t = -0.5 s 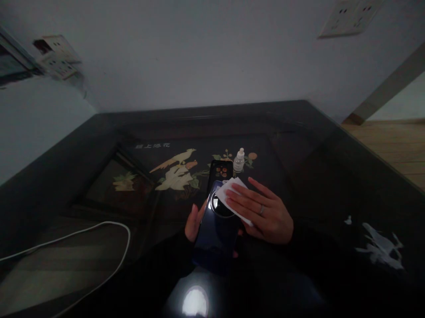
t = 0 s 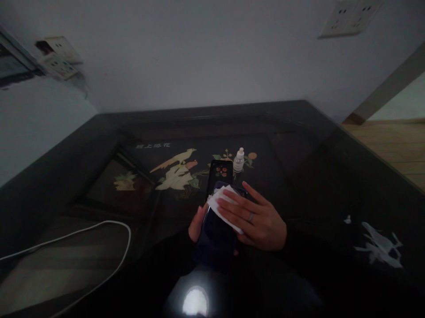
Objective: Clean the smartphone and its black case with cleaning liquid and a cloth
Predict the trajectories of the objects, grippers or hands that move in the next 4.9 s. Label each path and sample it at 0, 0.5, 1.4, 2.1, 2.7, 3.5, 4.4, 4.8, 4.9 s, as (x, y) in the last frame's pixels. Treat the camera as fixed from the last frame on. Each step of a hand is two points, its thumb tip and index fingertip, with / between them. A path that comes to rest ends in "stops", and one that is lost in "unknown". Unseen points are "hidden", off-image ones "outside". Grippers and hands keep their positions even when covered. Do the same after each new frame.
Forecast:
dark blue smartphone: (219, 225) (219, 226) (221, 225) (200, 223) (200, 221) (223, 225) (220, 219) (212, 214) (208, 208)
white cleaning cloth: (223, 203) (233, 192) (252, 179) (251, 179) (250, 180) (224, 191) (220, 260) (263, 194) (260, 199)
right hand: (235, 228)/(220, 209) (247, 209)/(230, 194) (262, 174)/(252, 178) (259, 175)/(253, 177) (258, 176)/(253, 176) (232, 215)/(216, 200) (244, 261)/(222, 245) (271, 203)/(260, 191) (263, 213)/(252, 197)

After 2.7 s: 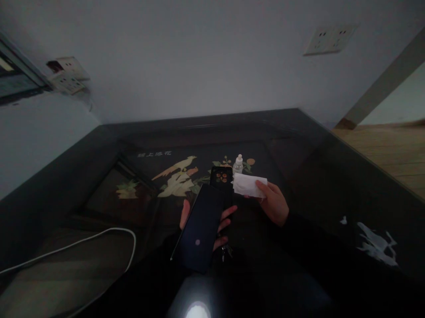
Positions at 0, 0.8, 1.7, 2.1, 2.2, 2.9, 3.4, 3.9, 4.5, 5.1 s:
dark blue smartphone: (203, 226) (224, 230) (221, 224) (214, 219) (210, 213) (228, 183) (229, 194) (230, 190) (227, 199) (225, 203)
white cleaning cloth: (248, 185) (224, 196) (224, 266) (264, 200) (261, 206) (266, 221) stops
black phone case: (221, 179) (221, 179) (221, 179) (221, 179) (221, 179) (209, 191) (211, 191) (208, 190) (203, 188) (218, 211)
left hand: (188, 200)/(224, 203) (202, 200)/(220, 193) (196, 200)/(220, 194) (196, 195)/(222, 193) (196, 189)/(221, 194) (206, 174)/(211, 172) (212, 187)/(209, 171) (212, 189)/(207, 171) (218, 189)/(204, 173) (220, 194)/(205, 177)
right hand: (256, 181)/(252, 181) (233, 219)/(218, 204) (246, 264)/(224, 249) (270, 206)/(258, 195) (263, 217)/(252, 201) (242, 175)/(227, 170) (242, 181)/(231, 169) (232, 184)/(238, 165) (228, 189)/(235, 163) (236, 191)/(235, 169)

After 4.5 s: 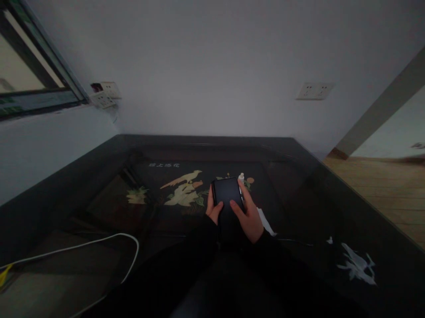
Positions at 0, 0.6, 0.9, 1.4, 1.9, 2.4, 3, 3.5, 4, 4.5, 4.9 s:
dark blue smartphone: (230, 210) (228, 213) (227, 213) (221, 208) (220, 207) (224, 213) (236, 223) (236, 223) (232, 221) (222, 207) (224, 204)
black phone case: (214, 197) (226, 214) (226, 215) (221, 209) (220, 208) (224, 214) (237, 223) (236, 223) (233, 222) (222, 207) (224, 204)
right hand: (232, 200)/(239, 180) (239, 203)/(238, 185) (234, 202)/(236, 184) (232, 232)/(224, 229) (228, 234)/(229, 236) (238, 226)/(237, 229) (246, 197)/(238, 193) (245, 195)/(238, 190) (252, 187)/(246, 181) (230, 221)/(231, 201) (232, 214)/(231, 199)

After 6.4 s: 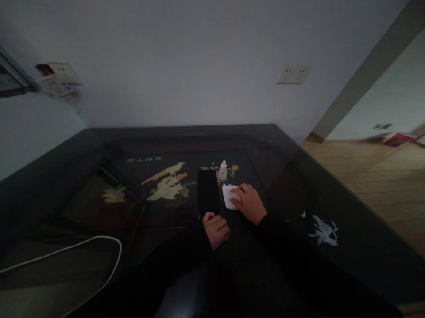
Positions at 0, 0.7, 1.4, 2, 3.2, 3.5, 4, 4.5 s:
white cleaning cloth: (230, 197) (225, 191) stops
left hand: (232, 233)/(227, 234) (233, 257)/(221, 249) (180, 205)/(186, 202) (177, 198)/(180, 197) (187, 201)/(187, 197) (199, 189)/(193, 179) (209, 213)/(198, 183) (209, 213)/(196, 184)
right hand: (232, 199)/(231, 192) (226, 196)/(226, 189) (281, 204)/(279, 195) (308, 231)/(313, 212) (237, 176)/(233, 176) (230, 182)/(224, 181) (219, 194)/(216, 184) (218, 195)/(216, 184)

